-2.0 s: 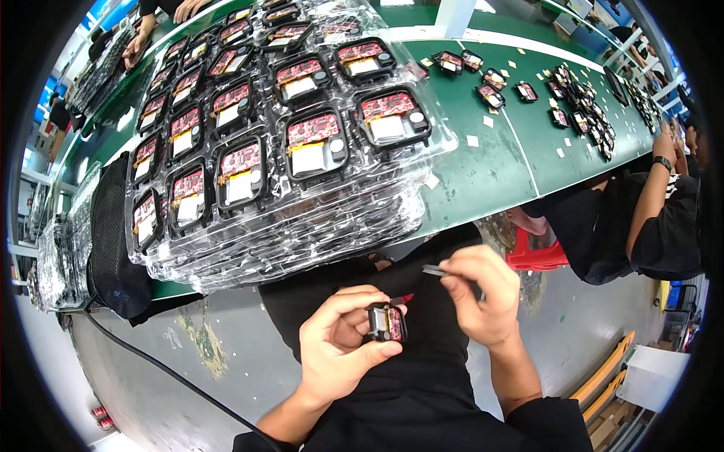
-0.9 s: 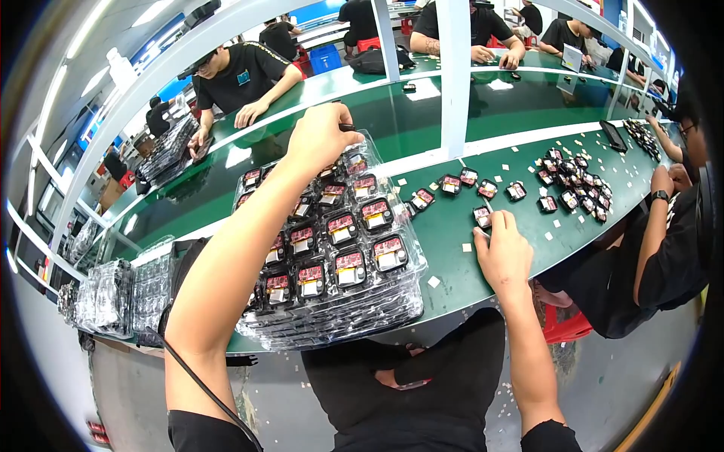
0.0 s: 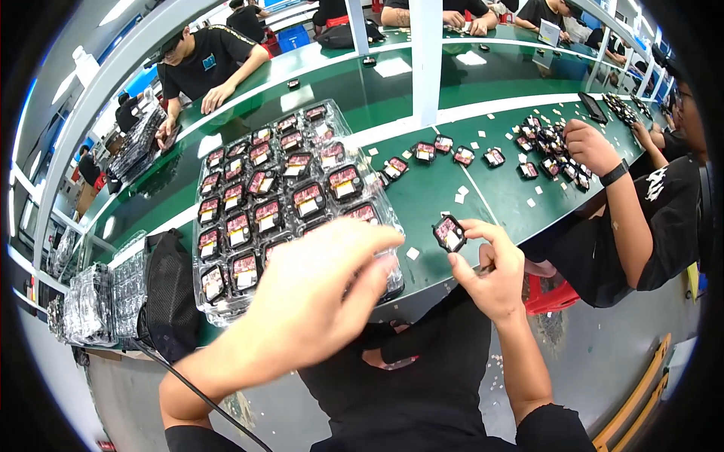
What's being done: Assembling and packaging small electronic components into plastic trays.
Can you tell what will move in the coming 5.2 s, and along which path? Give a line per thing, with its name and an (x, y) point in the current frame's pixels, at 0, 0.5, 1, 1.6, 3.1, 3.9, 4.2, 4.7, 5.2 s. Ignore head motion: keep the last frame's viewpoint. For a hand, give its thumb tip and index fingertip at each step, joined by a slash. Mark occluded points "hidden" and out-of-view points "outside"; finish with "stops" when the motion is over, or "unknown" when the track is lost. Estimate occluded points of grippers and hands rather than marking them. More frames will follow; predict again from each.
black watch module with red circuit board: (449, 233) (376, 361) (356, 348) (366, 351) (372, 346) (373, 345) (375, 346) (371, 348) (358, 358)
metal tweezers: (481, 269) (441, 389) (411, 347) (398, 351) (402, 347) (404, 346) (404, 347) (402, 352) (432, 192)
left hand: (379, 262)/(393, 241) (359, 336)/(406, 345) (368, 375)/(367, 331) (386, 382)/(373, 338) (387, 371)/(374, 333) (390, 370)/(374, 332) (392, 371)/(376, 332) (390, 380)/(370, 335) (375, 393)/(348, 345)
right hand: (453, 258)/(469, 235) (409, 375)/(400, 354) (417, 356)/(402, 335) (414, 356)/(410, 346) (410, 354)/(409, 343) (411, 353)/(411, 343) (411, 354)/(411, 344) (411, 353)/(411, 344) (426, 199)/(435, 157)

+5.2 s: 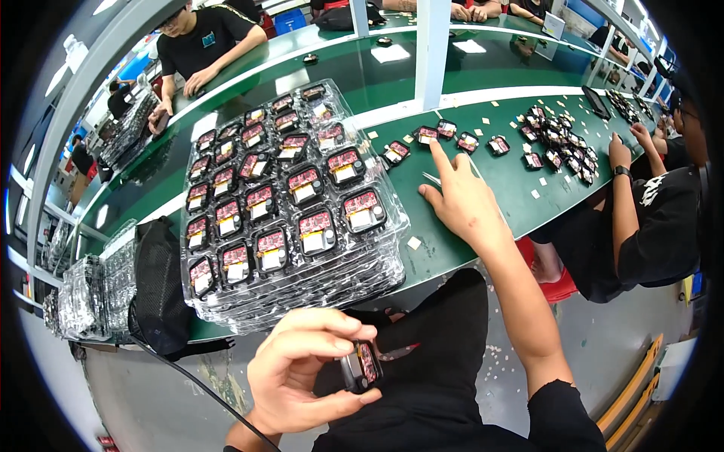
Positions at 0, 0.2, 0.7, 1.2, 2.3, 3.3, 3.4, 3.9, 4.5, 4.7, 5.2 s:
black watch module with red circuit board: (362, 365) (352, 253) (324, 97) hidden hidden hidden hidden hidden hidden hidden hidden
black watch module with red circuit board: (425, 136) (429, 141) (442, 201) (444, 208) (373, 350) (376, 351) stops
metal tweezers: (433, 180) (428, 164) (437, 215) (457, 227) (407, 347) (398, 343) stops
left hand: (376, 395)/(349, 347) (356, 281)/(326, 254) (336, 110)/(325, 102) (331, 107)/(332, 89) (366, 367)/(373, 317) (393, 378)/(375, 326) (393, 377)/(374, 326) (394, 371)/(378, 326) (390, 366)/(371, 323) (394, 367)/(375, 326) (395, 369)/(376, 326)
right hand: (428, 188)/(438, 144) (424, 179)/(434, 147) (439, 220)/(447, 204) (442, 223)/(455, 207) (417, 358)/(409, 335) (411, 352)/(406, 340) stops

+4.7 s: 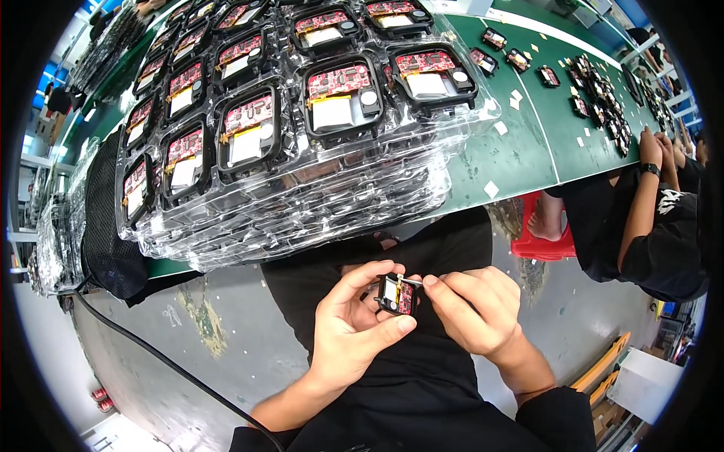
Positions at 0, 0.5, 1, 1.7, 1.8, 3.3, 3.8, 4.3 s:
black watch module with red circuit board: (397, 295) (398, 298) (399, 296) (402, 298) (403, 297) (373, 360) outside outside
black watch module with red circuit board: (483, 61) (483, 61) (483, 61) (483, 61) (483, 61) (483, 61) (485, 79) (484, 78)
metal tweezers: (417, 281) (421, 287) (420, 286) (420, 288) (421, 286) (489, 108) (474, 105) (476, 103)
left hand: (413, 324)/(388, 262) (414, 327)/(390, 263) (413, 323)/(394, 265) (416, 324)/(395, 266) (417, 324)/(396, 264) (411, 385)/(374, 333) outside outside
right hand: (437, 291)/(430, 281) (432, 295)/(433, 282) (434, 294)/(435, 282) (433, 294)/(435, 286) (433, 294)/(435, 284) (486, 124)/(504, 92) (474, 111)/(492, 102) (474, 111)/(492, 100)

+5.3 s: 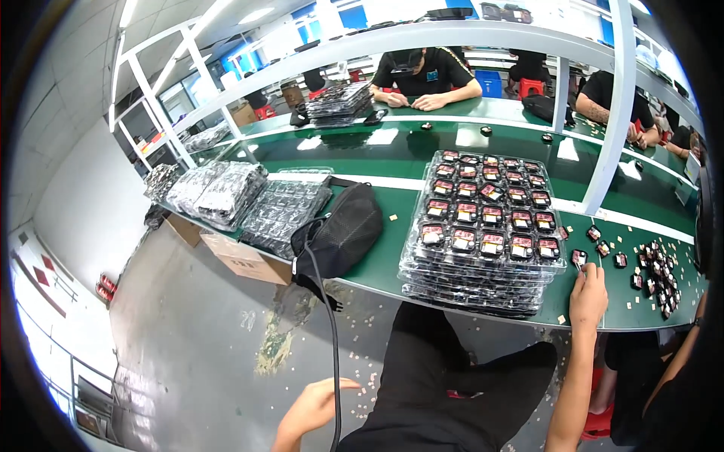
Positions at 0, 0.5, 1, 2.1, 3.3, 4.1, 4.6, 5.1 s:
black watch module with red circuit board: (532, 166) (532, 166) (532, 166) (532, 166) (532, 166) (535, 169) (530, 161) (527, 149)
black watch module with red circuit board: (536, 181) (536, 181) (536, 181) (536, 181) (536, 181) (539, 183) (535, 172) (532, 160)
black watch module with red circuit board: (541, 198) (541, 198) (541, 198) (541, 198) (541, 198) (543, 201) (539, 188) (536, 175)
stack of clear trays filled with modules: (484, 226) (484, 226) (484, 226) (484, 226) (491, 265) (485, 266) (486, 255) (487, 243)
stack of empty dark plastic trays: (285, 210) (285, 210) (290, 220) (227, 100) (284, 54) stops
left hand: (336, 394)/(356, 383) (255, 293)/(257, 284) (267, 245)/(257, 243) (180, 137)/(179, 145) (417, 225)/(431, 244) (424, 218)/(454, 234) (420, 210)/(452, 232) (427, 189)/(461, 209)
right hand: (585, 274)/(587, 271) (582, 278)/(585, 271) (588, 301)/(601, 280) (606, 309)/(615, 293) (562, 243)/(543, 263) (556, 245)/(537, 268) (569, 227)/(541, 254) (566, 233)/(543, 248)

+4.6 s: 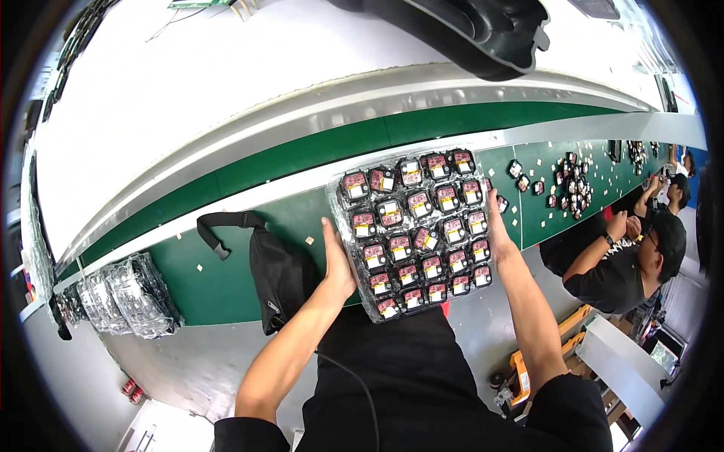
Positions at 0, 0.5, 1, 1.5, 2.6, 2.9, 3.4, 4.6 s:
black watch module with red circuit board: (463, 162) (465, 160) (460, 131) (363, 133) (213, 223) (228, 217) (238, 215) (177, 241)
black watch module with red circuit board: (472, 192) (475, 193) (473, 171) (378, 194) (224, 252) (238, 246) (247, 245) (185, 265)
black watch module with red circuit board: (476, 221) (481, 225) (478, 216) (384, 262) (234, 283) (246, 276) (255, 275) (195, 291)
stack of clear trays filled with modules: (414, 235) (415, 236) (397, 227) (289, 246) (198, 289) (207, 282) (211, 281) (159, 302)
black oblong plastic shell: (464, 32) (464, 32) (464, 32) (464, 32) hidden hidden hidden (461, 12)
left hand: (327, 218)/(369, 215) (330, 210)/(375, 206) (283, 196)/(339, 188) (160, 227)/(212, 213) (152, 276)/(168, 272) (160, 268)/(180, 266) (154, 274)/(181, 268) (166, 388)/(145, 366)
right hand: (493, 186)/(459, 191) (490, 197)/(462, 195) (493, 179)/(460, 178) (389, 130)/(347, 155) (230, 254)/(213, 267) (236, 250)/(222, 260) (245, 254)/(233, 257) (472, 100)/(527, 25)

